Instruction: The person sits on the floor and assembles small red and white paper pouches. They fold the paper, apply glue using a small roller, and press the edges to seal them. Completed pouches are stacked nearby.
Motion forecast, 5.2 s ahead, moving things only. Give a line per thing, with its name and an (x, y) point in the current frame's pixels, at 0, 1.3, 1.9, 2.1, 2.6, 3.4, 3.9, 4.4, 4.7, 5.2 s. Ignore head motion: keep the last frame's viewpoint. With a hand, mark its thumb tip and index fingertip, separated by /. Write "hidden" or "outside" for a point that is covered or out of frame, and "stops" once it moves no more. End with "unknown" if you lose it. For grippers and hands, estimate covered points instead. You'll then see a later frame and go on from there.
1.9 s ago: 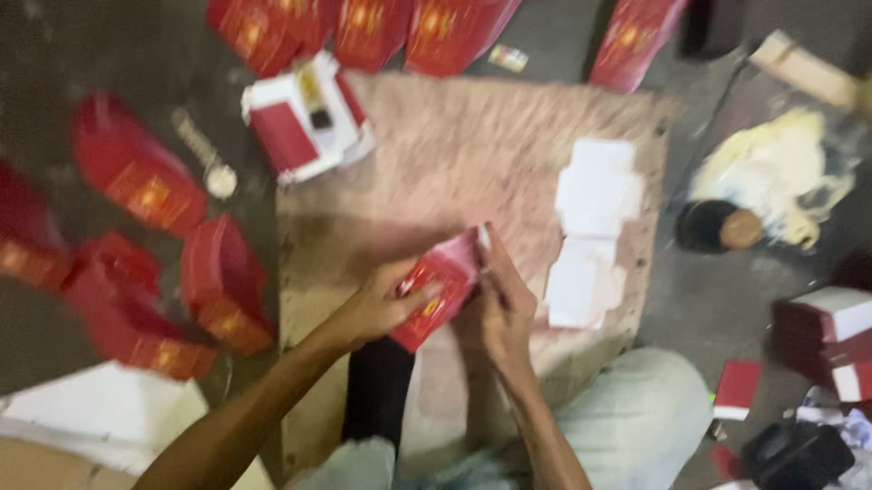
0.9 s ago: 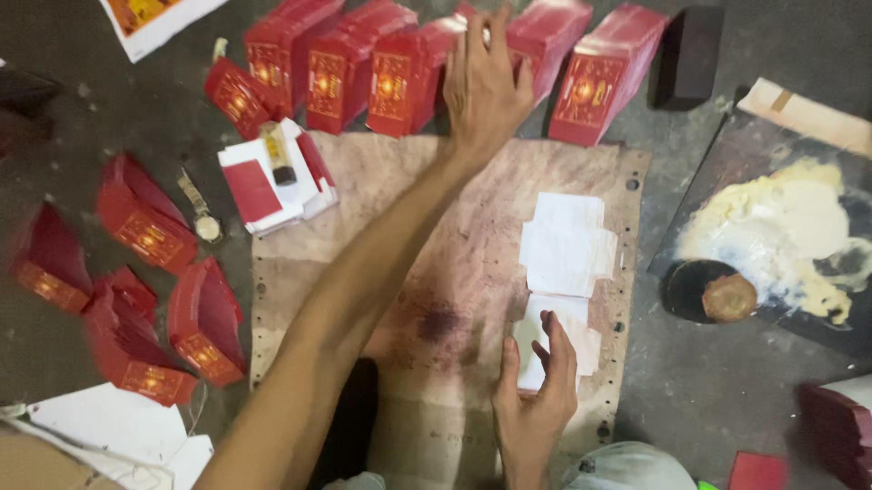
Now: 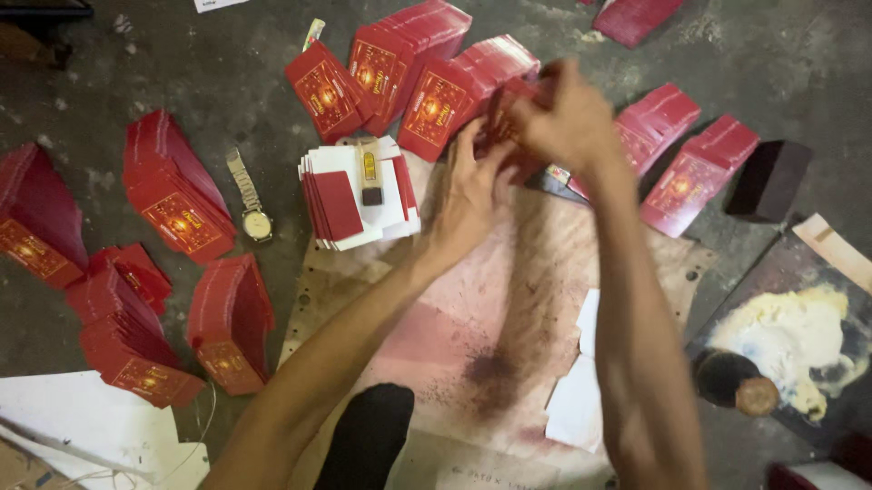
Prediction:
stack of red pouches with white flaps: (525, 122) (424, 361) (419, 364) (418, 374) (440, 341) (446, 336) (432, 335) (424, 353) (440, 350) (445, 359)
left hand: (510, 183)/(504, 140) (421, 359)/(435, 331) (429, 362)/(440, 347) (426, 373)/(434, 362) (421, 389)/(437, 343) (421, 347)/(439, 338) (428, 373)/(426, 316) (416, 359)/(423, 323) (424, 364)/(430, 333) (430, 361)/(439, 338)
right hand: (508, 104)/(550, 65) (452, 378)/(462, 350) (454, 361)/(452, 339) (464, 392)/(449, 364) (387, 429)/(441, 363) (517, 363)/(528, 329) (435, 365)/(480, 327) (451, 360)/(502, 319) (448, 357)/(470, 322) (450, 357)/(462, 333)

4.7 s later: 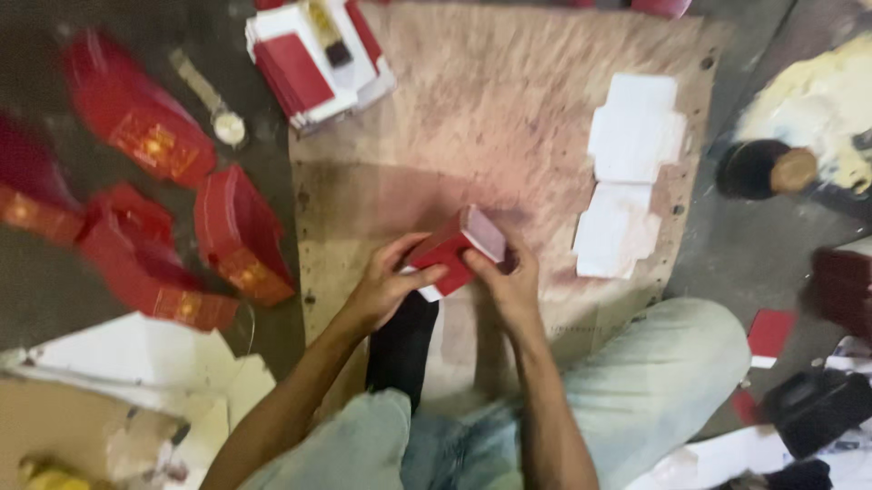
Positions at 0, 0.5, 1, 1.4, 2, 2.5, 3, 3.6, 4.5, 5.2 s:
stack of red pouches with white flaps: (456, 252) (463, 260) (465, 210) (484, 162) (582, 141) (586, 134) (594, 120) (603, 117) (581, 123) (603, 129)
black glue applicator with wooden handle: (764, 169) (764, 169) (764, 169) (764, 169) (764, 169) (764, 169) (764, 169) (855, 124) (625, 123) (668, 137)
left hand: (438, 264)/(440, 233) (445, 262)/(452, 239) (433, 234)/(435, 199) (427, 223)/(451, 173) (563, 141)/(571, 125) (557, 128)/(537, 91) (566, 152)/(596, 128) (569, 136)/(588, 120) (577, 152)/(589, 73) (582, 156)/(589, 83)
right hand: (460, 252)/(480, 214) (462, 251)/(472, 225) (510, 226)/(524, 188) (524, 153)/(570, 108) (559, 160)/(600, 117) (558, 151)/(629, 116) (592, 131)/(693, 81) (838, 119)/(871, 119) (626, 128)/(679, 96) (636, 145)/(695, 115)

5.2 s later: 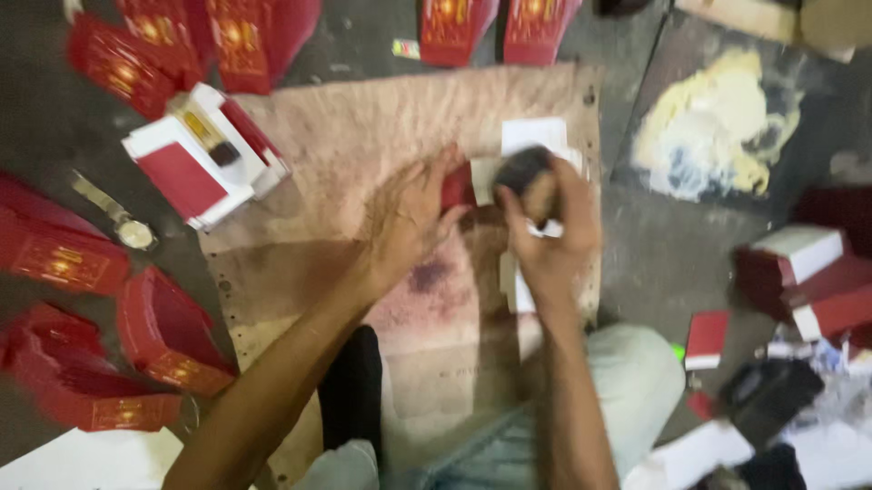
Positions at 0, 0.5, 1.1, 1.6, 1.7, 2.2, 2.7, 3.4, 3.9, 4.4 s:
stack of red pouches with white flaps: (473, 182) (473, 172) (465, 177) (474, 174) (475, 174) (489, 177) (491, 173) (476, 167) (200, 20) outside
smaller stack of red pouches with white flaps: hidden hidden hidden hidden hidden hidden (611, 179) (685, 163) outside outside
black glue applicator with wooden handle: (529, 185) (565, 182) (527, 154) (664, 147) (657, 145) (645, 123) stops
left hand: (462, 209)/(446, 143) (465, 205)/(452, 142) (464, 206)/(443, 133) (471, 209)/(460, 174) (461, 207)/(462, 190) (457, 192)/(473, 160) (492, 175)/(496, 122) (493, 174)/(499, 150) outside (114, 70)/(50, 24)
right hand: (501, 197)/(545, 164) (552, 171)/(603, 149) (507, 155)/(544, 122) (647, 132)/(707, 131) (625, 160)/(704, 109) (479, 202)/(576, 131) (620, 193)/(626, 183) (698, 202)/(703, 188) outside outside

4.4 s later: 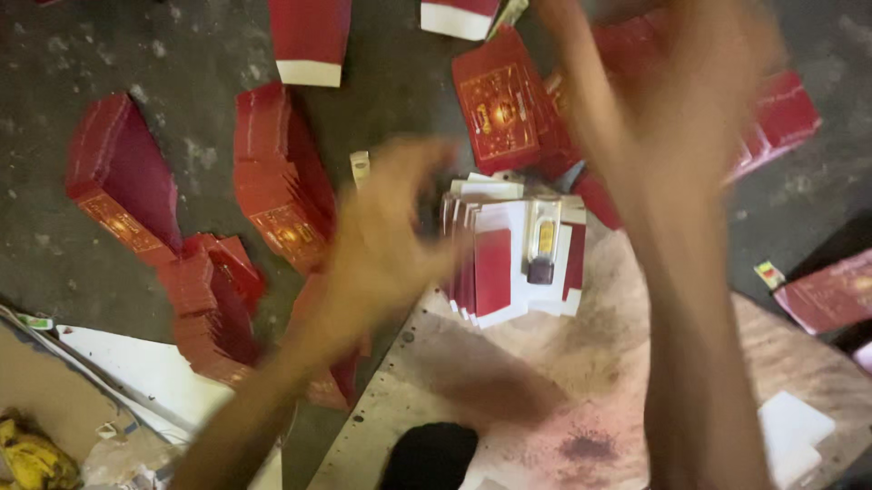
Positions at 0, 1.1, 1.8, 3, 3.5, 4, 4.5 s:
bundle of white and red paper blanks: (501, 265) (381, 186) (509, 363) (511, 338) (515, 354) (540, 361) (560, 368)
small yellow bottle with black cap: (542, 242) (461, 174) (482, 187) stops
left hand: (472, 225)/(439, 138) (406, 306)/(356, 262) outside (569, 484)/(572, 440) outside/(573, 489) (620, 485)/(593, 425) (664, 479)/(660, 442)
right hand: outside (481, 299)/(510, 271) outside outside/(599, 474) outside outside outside

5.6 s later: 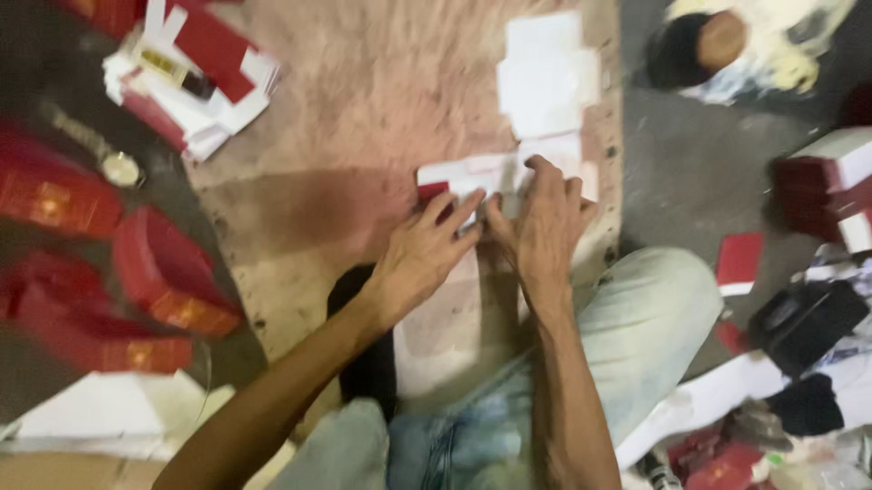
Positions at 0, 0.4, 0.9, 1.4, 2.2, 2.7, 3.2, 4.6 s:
black glue applicator with wooden handle: (695, 48) (695, 48) (690, 73) (528, 177) (532, 142) (614, 127) (579, 151) (546, 193)
bundle of white and red paper blanks: (484, 188) (461, 179) (461, 186) (456, 169) (452, 155) (469, 199) (478, 173) (468, 190)
left hand: (434, 237)/(462, 214) (431, 243)/(461, 206) (442, 228)/(455, 202) (453, 213)/(433, 146) (433, 231)/(471, 201) (446, 234)/(492, 201) (439, 222)/(441, 149) (441, 204)/(475, 179)
right hand: (490, 191)/(530, 150) (612, 50)/outside (669, 36)/(707, 18) (516, 192)/(537, 148) (517, 183)/(541, 154) (601, 137)/(645, 104) (614, 102)/(586, 144) (533, 169)/(557, 136)

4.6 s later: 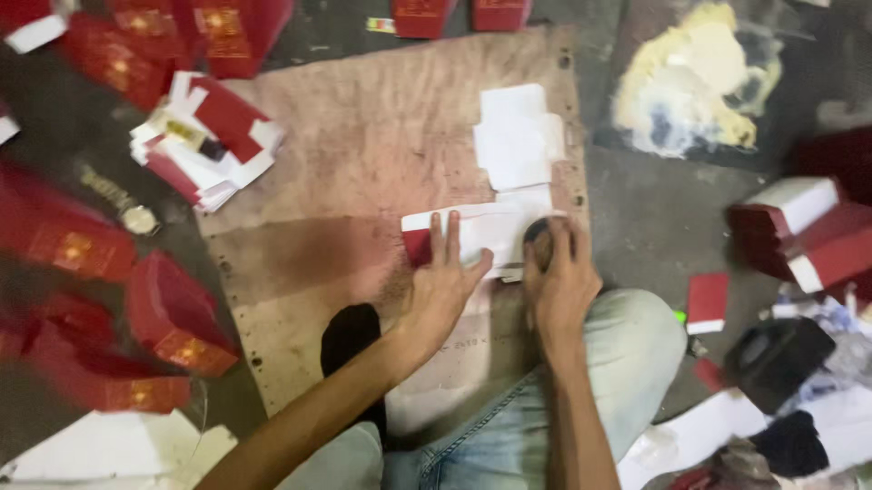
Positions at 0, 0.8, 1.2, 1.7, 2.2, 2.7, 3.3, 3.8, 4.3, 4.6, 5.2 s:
black glue applicator with wooden handle: (545, 244) (532, 247) (509, 210) (505, 245) (650, 130) stops
bundle of white and red paper blanks: (470, 238) (467, 227) (469, 226) (465, 233) (476, 252) (493, 254) (403, 327) (393, 317) (350, 306) (368, 318) (341, 319)
left hand: (445, 250)/(477, 229) (441, 267)/(482, 239) (460, 273)/(455, 204) (454, 272)/(458, 227) (455, 257)/(481, 208) (479, 253)/(499, 223) (388, 328)/(388, 286) (359, 398)/(366, 340) (328, 346)/(327, 326) (349, 350)/(340, 324) (352, 349)/(341, 321)
right hand: (529, 225)/(552, 198) (518, 250)/(561, 223) (488, 218)/(524, 194) (494, 258)/(528, 238) (500, 277)/(488, 230) (495, 299)/(550, 270) (437, 349)/(438, 334) (403, 333)/(412, 320) (433, 326)/(419, 326) (408, 337)/(409, 319) (402, 344)/(399, 328)

